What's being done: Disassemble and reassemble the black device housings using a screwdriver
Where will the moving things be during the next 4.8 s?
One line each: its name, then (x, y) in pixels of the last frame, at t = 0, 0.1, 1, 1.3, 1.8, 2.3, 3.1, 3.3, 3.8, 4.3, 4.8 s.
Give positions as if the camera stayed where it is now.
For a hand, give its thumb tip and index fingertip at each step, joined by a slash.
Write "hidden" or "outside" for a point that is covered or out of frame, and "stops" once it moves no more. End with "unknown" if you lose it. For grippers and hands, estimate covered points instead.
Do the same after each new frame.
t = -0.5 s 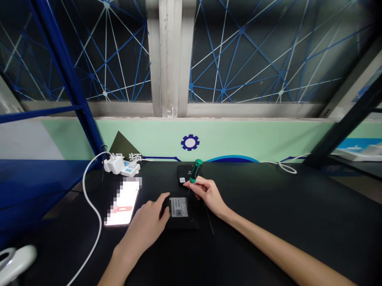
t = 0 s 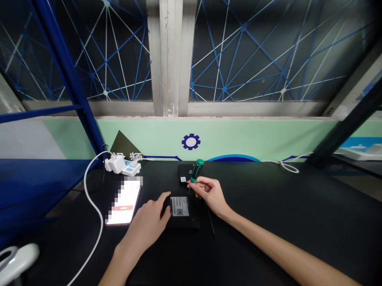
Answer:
green and black screwdriver: (195, 178) (195, 177) (203, 186) (202, 187) (197, 190) (197, 190) (200, 189) (200, 188) (200, 187) (204, 188) (206, 187)
left hand: (167, 206)/(170, 192) (167, 207)/(170, 193) (167, 205)/(164, 187) (167, 206)/(164, 185) (168, 205)/(168, 188) (168, 205)/(170, 190) (168, 205)/(166, 189) (166, 204)/(163, 197) (163, 205)/(156, 214) (168, 204)/(158, 220) (170, 205)/(158, 223)
right hand: (189, 184)/(188, 186) (189, 183)/(189, 186) (193, 184)/(189, 188) (198, 180)/(189, 187) (191, 183)/(188, 191) (191, 185)/(188, 191) (196, 180)/(191, 189) (197, 177)/(191, 187) (197, 177)/(192, 188) (192, 180)/(197, 191) (195, 178)/(200, 190)

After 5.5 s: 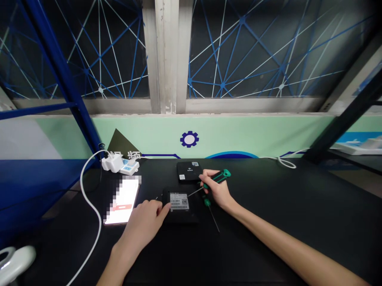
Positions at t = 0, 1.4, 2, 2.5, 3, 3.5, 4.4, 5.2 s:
green and black screwdriver: (210, 183) (211, 184) (210, 183) (209, 180) (195, 176) (196, 176) (191, 177) (190, 177)
right hand: (197, 174)/(205, 187) (195, 179)/(207, 190) (196, 180)/(206, 190) (195, 175)/(205, 186) (187, 180)/(187, 179) (187, 180)/(190, 176) (191, 177)/(185, 180) (190, 178)/(184, 180)

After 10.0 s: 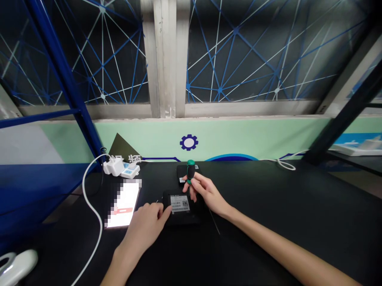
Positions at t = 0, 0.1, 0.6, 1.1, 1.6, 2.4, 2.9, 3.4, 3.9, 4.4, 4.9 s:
green and black screwdriver: (190, 179) (189, 179) (189, 179) (189, 180) (188, 181) (190, 179) (200, 175) (204, 183) (200, 187) (206, 184) (214, 187)
left hand: (169, 206)/(159, 223) (169, 206)/(159, 223) (169, 206)/(160, 224) (169, 206)/(159, 223) (168, 206)/(159, 224) (169, 206)/(159, 224) (169, 206)/(158, 223) (169, 206)/(158, 223) (169, 206)/(159, 223) (169, 206)/(159, 223) (171, 208)/(161, 213)
right hand: (190, 179)/(186, 182) (190, 180)/(185, 183) (189, 180)/(186, 182) (183, 191)/(190, 189) (185, 189)/(184, 190) (185, 188)/(185, 190) (192, 181)/(190, 184) (197, 175)/(192, 185) (188, 184)/(189, 189) (198, 174)/(199, 183) (198, 168)/(203, 179)

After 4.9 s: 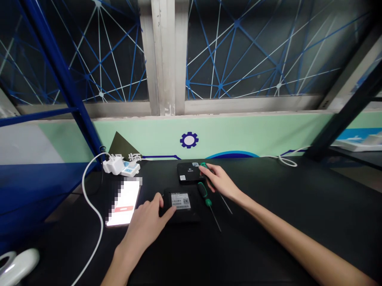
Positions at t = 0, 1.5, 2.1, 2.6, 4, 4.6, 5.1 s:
green and black screwdriver: (215, 184) (216, 197) (216, 206) stops
green and black screwdriver: (209, 203) (209, 203) (209, 200) (210, 201) (195, 184) (193, 183) (192, 182)
black device housing with large label: (181, 206) (177, 213) stops
left hand: (172, 206)/(162, 211) (168, 202)/(175, 195) (172, 204)/(176, 195) (172, 204)/(176, 195) (175, 201)/(177, 204) (172, 200)/(172, 208) (174, 202)/(175, 210)
right hand: (199, 166)/(203, 176) (197, 180)/(202, 177) (195, 191)/(197, 185) (195, 193)/(194, 188) (201, 169)/(203, 169) (203, 168)/(206, 169) (198, 172)/(196, 175)

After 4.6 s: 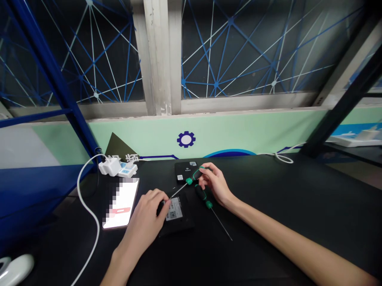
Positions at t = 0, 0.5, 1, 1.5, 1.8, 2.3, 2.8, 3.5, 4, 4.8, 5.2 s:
green and black screwdriver: (188, 183) (187, 182) (188, 183) (188, 183) (188, 183) (194, 178) (195, 177) (192, 175) (184, 172) (181, 172) (182, 175)
left hand: (169, 200)/(169, 208) (170, 202)/(172, 210) (170, 201)/(172, 209) (168, 200)/(170, 208) (168, 201)/(168, 210) (179, 217)/(174, 196) (181, 226)/(175, 196) (182, 232)/(172, 191) (178, 225)/(162, 189) (175, 226)/(163, 189) (176, 232)/(167, 191)
right hand: (199, 168)/(203, 169) (194, 171)/(193, 175) (193, 173)/(190, 172) (192, 174)/(186, 172) (191, 174)/(188, 176) (194, 170)/(195, 170) (194, 170)/(196, 170) (188, 171)/(192, 171) (176, 172)/(182, 169) (173, 175)/(177, 179) (175, 178)/(178, 183)

